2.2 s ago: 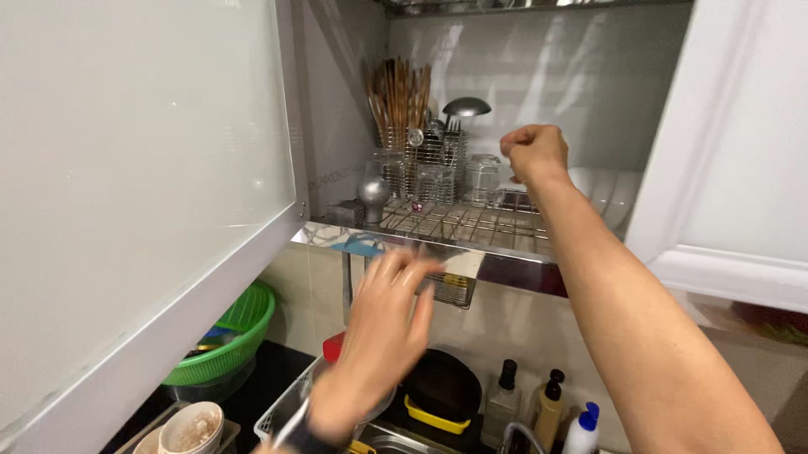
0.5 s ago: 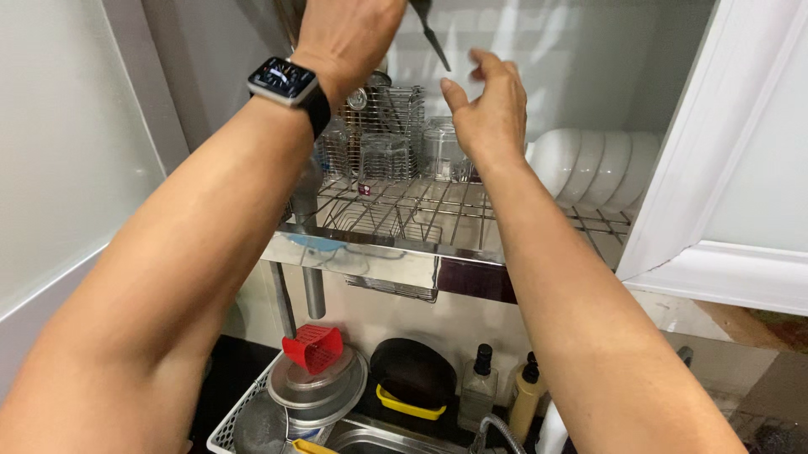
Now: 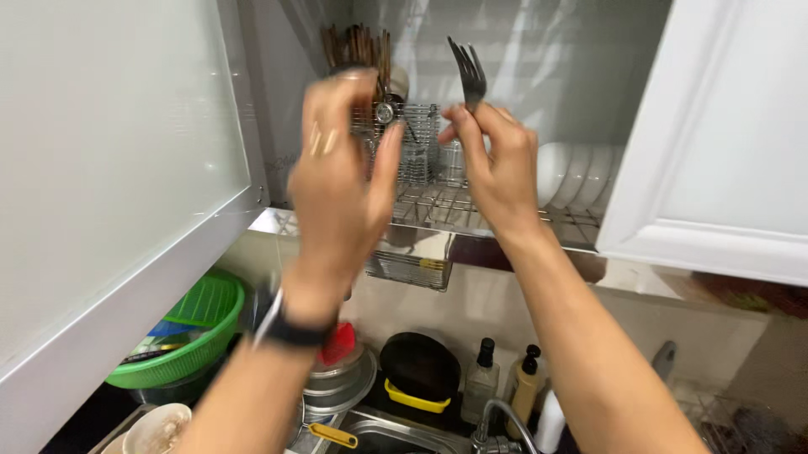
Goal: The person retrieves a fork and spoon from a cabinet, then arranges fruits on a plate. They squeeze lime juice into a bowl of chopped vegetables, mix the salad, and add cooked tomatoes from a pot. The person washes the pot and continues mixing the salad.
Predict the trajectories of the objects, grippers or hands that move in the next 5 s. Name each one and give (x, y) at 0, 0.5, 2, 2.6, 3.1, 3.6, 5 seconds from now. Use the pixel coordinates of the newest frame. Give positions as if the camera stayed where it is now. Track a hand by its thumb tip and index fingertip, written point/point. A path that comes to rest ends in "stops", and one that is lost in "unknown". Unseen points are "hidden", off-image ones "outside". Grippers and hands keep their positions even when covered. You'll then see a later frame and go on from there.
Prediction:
metal fork: (475, 98) (625, 234) (508, 448) outside outside outside hidden
frosted glass cabinet door: (120, 164) (133, 175) (80, 177) hidden hidden hidden hidden
left hand: (389, 147)/(371, 127) (182, 419)/(136, 387) outside outside outside outside outside
right hand: (456, 113)/(447, 119) (641, 235)/(606, 253) outside outside outside outside outside

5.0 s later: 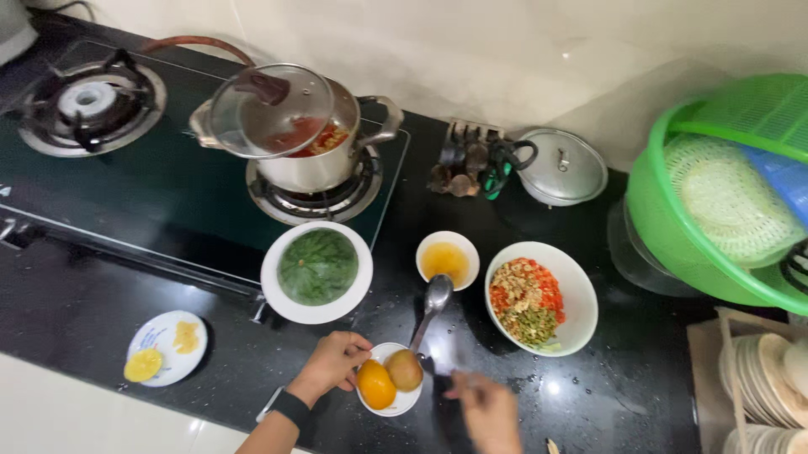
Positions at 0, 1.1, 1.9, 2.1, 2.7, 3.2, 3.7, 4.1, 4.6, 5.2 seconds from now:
small white fruit plate: (389, 381) (393, 385) (395, 393) (352, 423) outside outside outside outside outside outside
white bowl of chopped salad: (542, 299) (542, 299) (549, 355) (522, 389) (255, 400) outside outside outside outside outside
left hand: (368, 354)/(370, 348) (377, 360)/(381, 352) (372, 368)/(376, 360) (326, 396)/(332, 386) outside outside outside outside outside outside
right hand: (463, 377)/(464, 376) (564, 348)/(555, 348) (590, 411)/(583, 392) (561, 413)/(556, 392) (297, 417)/(309, 386) outside outside outside outside outside

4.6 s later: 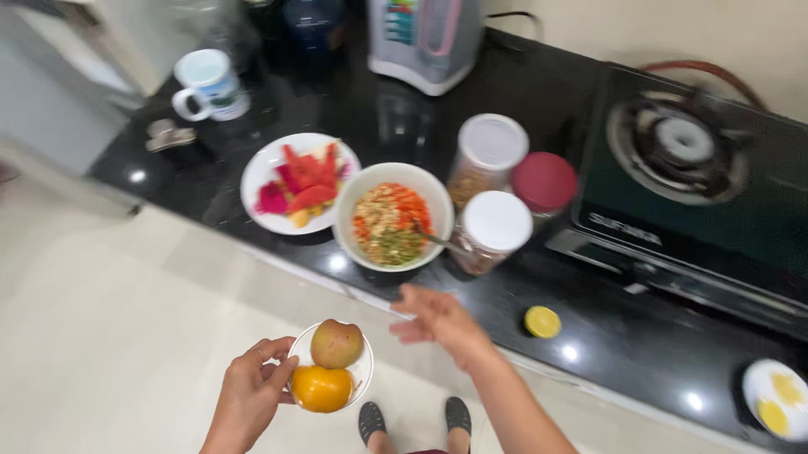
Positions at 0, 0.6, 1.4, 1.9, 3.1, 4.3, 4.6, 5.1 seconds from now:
small white fruit plate: (331, 367) (536, 381) (601, 354) (613, 351) (629, 356) (624, 358) stops
orange fruit: (322, 387) (322, 387) (322, 387) (322, 387) (613, 366) (633, 369) stops
reddish-green round fruit: (337, 344) (337, 344) (337, 344) (337, 344) (631, 337) stops
lime half: (542, 322) (542, 322) (542, 322) (542, 322) (564, 333) (616, 342) (612, 342) (603, 338)
left hand: (298, 355)/(298, 345) (513, 356)/(514, 343) (588, 333)/(585, 325) (567, 365)/(546, 293) (578, 353)/(562, 321) (613, 358)/(623, 324) (611, 362)/(624, 327) (605, 357)/(612, 322)
right hand: (416, 292)/(405, 295) (604, 399)/(586, 380) (648, 361)/(637, 352) (650, 364)/(673, 334) (626, 383)/(678, 322) (640, 384)/(672, 353) (640, 382)/(671, 352) (634, 387)/(678, 330)

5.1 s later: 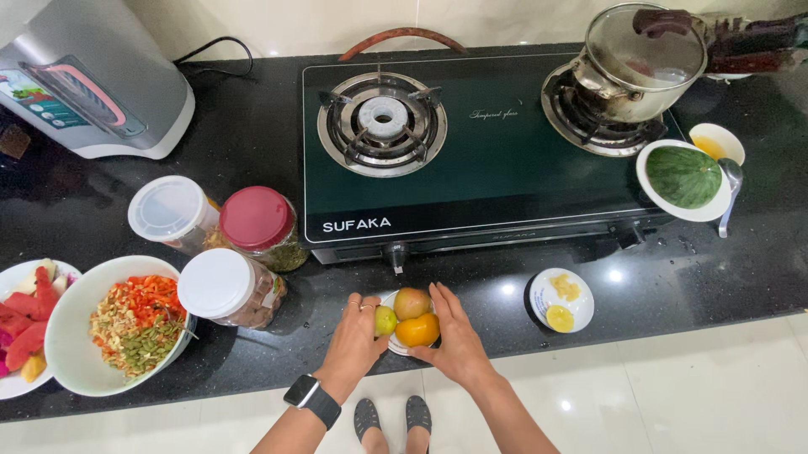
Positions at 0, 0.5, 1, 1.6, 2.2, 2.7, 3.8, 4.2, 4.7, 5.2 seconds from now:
clear nut jar with solid white lid: (231, 289) (231, 289) (231, 289) (231, 289) (259, 293) (289, 306) (282, 283) stops
metal spoon: (730, 194) (730, 194) (730, 194) (730, 194) (730, 194) (730, 194) (713, 185) (801, 203) (574, 289) (513, 328)
white saucer with blue print: (562, 300) (562, 300) (562, 300) (562, 300) (562, 300) (562, 300) (562, 300) (562, 300) (541, 304) (473, 359)
left hand: (384, 340)/(378, 304) (385, 336)/(378, 308) (397, 342)/(379, 314) (312, 331)/(295, 311) (284, 303)/(215, 268) (326, 291)/(301, 270) (549, 289)/(541, 283) (502, 307)/(493, 302) (511, 311)/(504, 305) (435, 377)/(427, 364)
right hand: (413, 355)/(432, 284) (406, 349)/(439, 316) (416, 345)/(437, 310) (400, 308)/(404, 303) (385, 327)/(403, 339) (456, 333)/(462, 327) (692, 205)/(704, 204) (760, 236)/(762, 239) (573, 302)/(570, 309) (518, 341)/(509, 345)

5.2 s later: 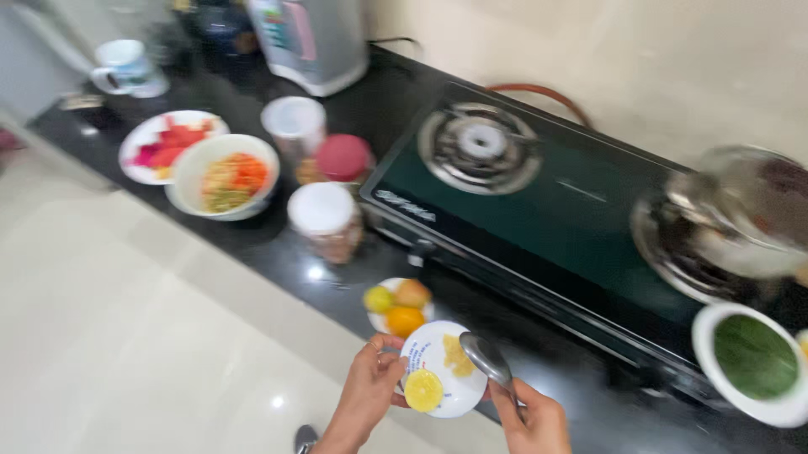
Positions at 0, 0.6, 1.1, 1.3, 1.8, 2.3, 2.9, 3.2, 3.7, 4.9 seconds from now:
metal spoon: (494, 367) (228, 270) (211, 202) (224, 157) (177, 149) (203, 154) (196, 152) (195, 150) (199, 171) (205, 163)
white saucer with blue print: (443, 368) (159, 274) (130, 184) (136, 158) (153, 137) (152, 137) (148, 132) (145, 129) (151, 123) (249, 106)
yellow minced ginger: (457, 356) (457, 356) (457, 356) (457, 356) (343, 279) (278, 235) hidden hidden hidden hidden
left hand: (403, 358)/(404, 347) (124, 272)/(149, 264) (121, 184)/(141, 182) (131, 159)/(150, 159) (162, 141)/(179, 145) (168, 145)/(185, 149) (168, 143)/(185, 147) (169, 141)/(187, 145) (173, 137)/(190, 139) (268, 114)/(277, 115)
right hand: (494, 387)/(485, 387) (238, 292)/(237, 298) (225, 221)/(229, 220) (238, 185)/(239, 182) (198, 183)/(207, 179) (215, 191)/(224, 187) (211, 192)/(220, 186) (212, 190)/(221, 185) (218, 198)/(225, 204) (216, 212)/(228, 203)

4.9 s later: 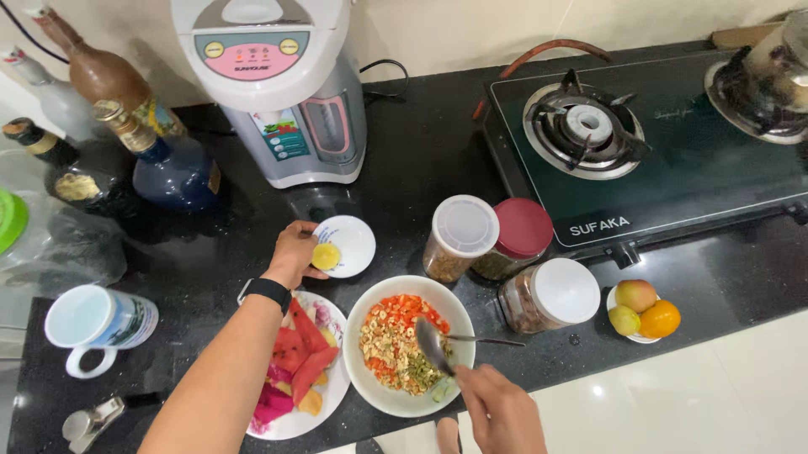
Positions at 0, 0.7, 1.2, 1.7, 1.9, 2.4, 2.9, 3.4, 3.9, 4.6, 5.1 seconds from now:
metal spoon: (436, 351) (437, 350) (427, 341) (419, 350) (427, 350) (427, 345) (443, 342) (446, 341) (436, 340) (434, 342) (445, 339)
lime half: (326, 256) (335, 259) (329, 254) (359, 329) (361, 335) (376, 337) (410, 341) (417, 339) (407, 323) (400, 309) (405, 323)
left hand: (317, 236)/(320, 229) (341, 273)/(327, 244) (344, 269)/(330, 243) (339, 336)/(357, 308) (341, 345)/(357, 312) (380, 360)/(376, 315) (406, 356)/(409, 325) (410, 349)/(412, 331) (413, 336)/(404, 318) (405, 320)/(403, 298) (404, 334)/(413, 304)
right hand: (467, 388)/(460, 368) (465, 385)/(456, 358) (456, 373)/(451, 364) (454, 386)/(443, 361) (457, 381)/(450, 359) (475, 338)/(453, 338) (474, 333)/(450, 333) (477, 335)/(452, 334) (479, 333)/(454, 332) (469, 335)/(450, 331) (478, 344)/(459, 334)

